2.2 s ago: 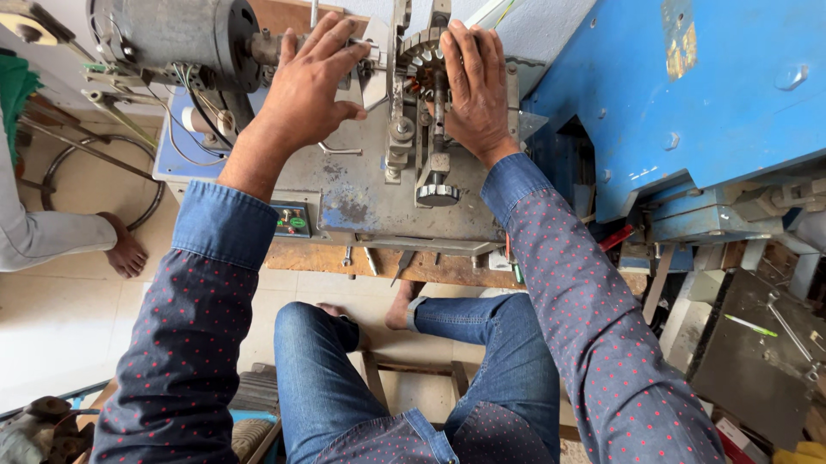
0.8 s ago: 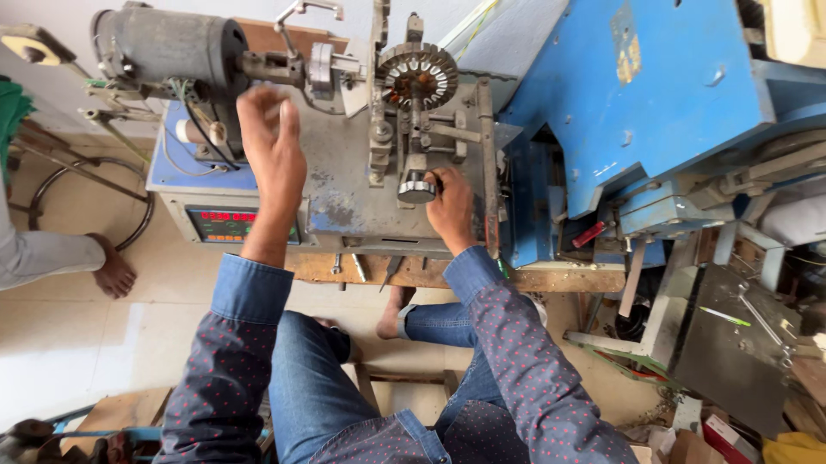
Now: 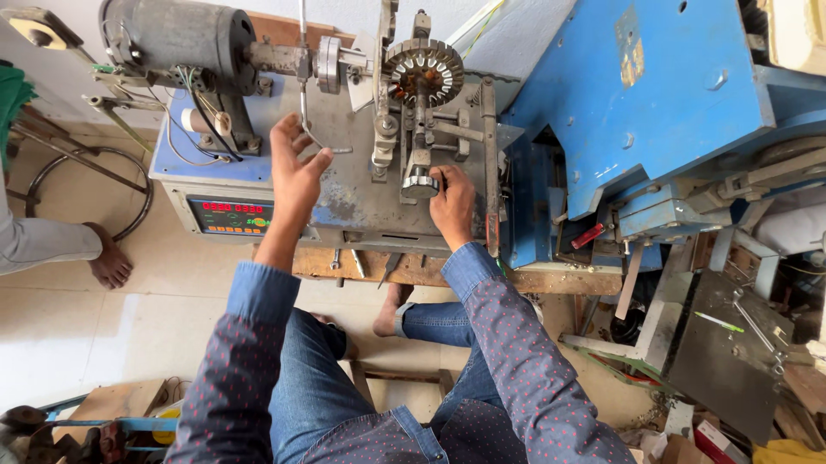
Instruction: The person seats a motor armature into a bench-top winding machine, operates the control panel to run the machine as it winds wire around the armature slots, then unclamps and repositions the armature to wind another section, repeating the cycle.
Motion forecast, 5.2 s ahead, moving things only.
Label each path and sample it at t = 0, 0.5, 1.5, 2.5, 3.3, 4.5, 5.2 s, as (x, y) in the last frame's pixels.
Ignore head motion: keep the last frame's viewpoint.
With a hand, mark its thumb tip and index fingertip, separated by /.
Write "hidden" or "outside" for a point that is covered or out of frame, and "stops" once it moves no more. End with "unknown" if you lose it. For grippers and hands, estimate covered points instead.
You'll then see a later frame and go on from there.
left hand: (330, 153)/(295, 113) (292, 98)/(278, 77) (331, 104)/(306, 70) (312, 257)/(273, 228) (309, 249)/(275, 221) (358, 196)/(348, 207) (359, 196)/(349, 206)
right hand: (436, 170)/(434, 173) (433, 172)/(434, 174) (435, 173)/(434, 172) (472, 53)/(426, 84) (467, 46)/(427, 81) stops

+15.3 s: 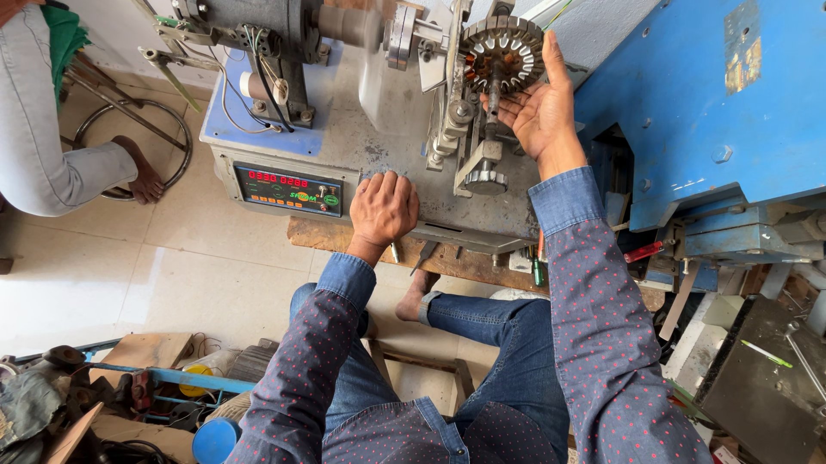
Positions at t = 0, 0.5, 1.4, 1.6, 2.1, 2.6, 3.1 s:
left hand: (411, 186)/(403, 194) (411, 185)/(402, 194) (411, 185)/(403, 192) (411, 184)/(402, 192) (411, 183)/(404, 190) (412, 184)/(402, 193) outside
right hand: (557, 43)/(502, 65) (557, 43)/(501, 64) (557, 43)/(503, 65) (558, 43)/(503, 64) (562, 41)/(504, 62) (562, 42)/(499, 76) (508, 164)/(497, 166)

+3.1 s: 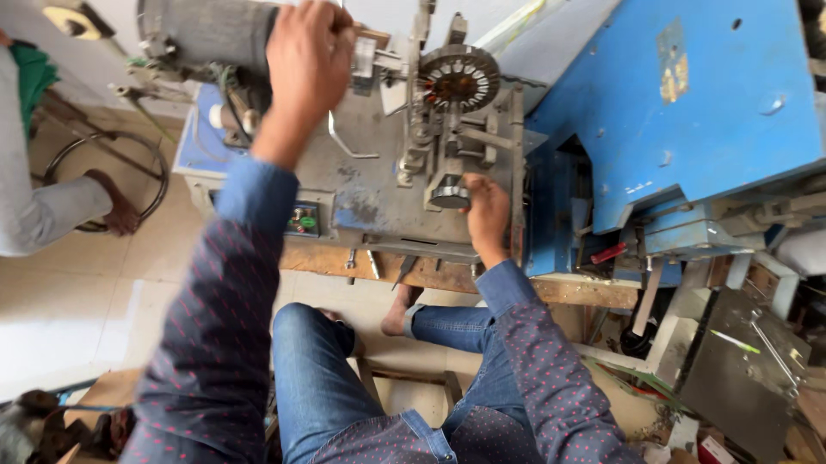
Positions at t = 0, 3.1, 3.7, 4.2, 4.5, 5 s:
bent metal winding flyer arm: (330, 67) (342, 54) stops
left hand: (347, 35)/(338, 27) (457, 33)/(426, 31) unknown
right hand: (474, 178)/(465, 181) (431, 56)/(430, 49) unknown

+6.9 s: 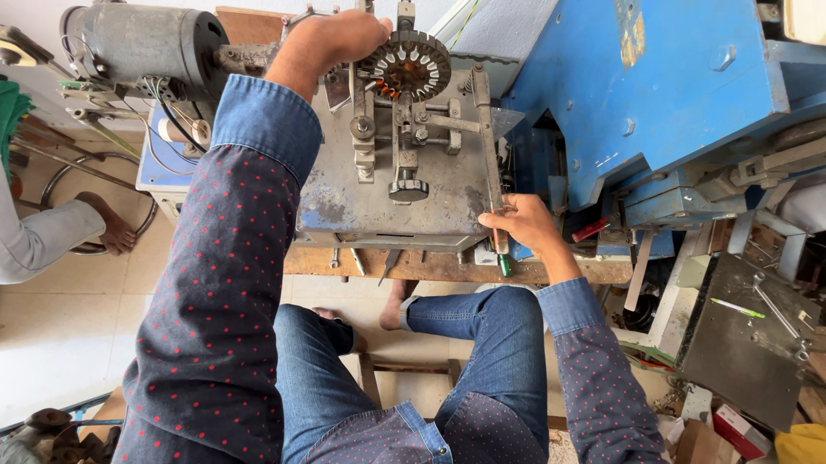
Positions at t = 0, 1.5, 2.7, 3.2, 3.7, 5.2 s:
left hand: (387, 23)/(370, 36) (396, 19)/(381, 30) (384, 5)/(370, 12) unknown
right hand: (484, 218)/(490, 208) (446, 52)/(417, 73) (422, 166)/(424, 168) stops

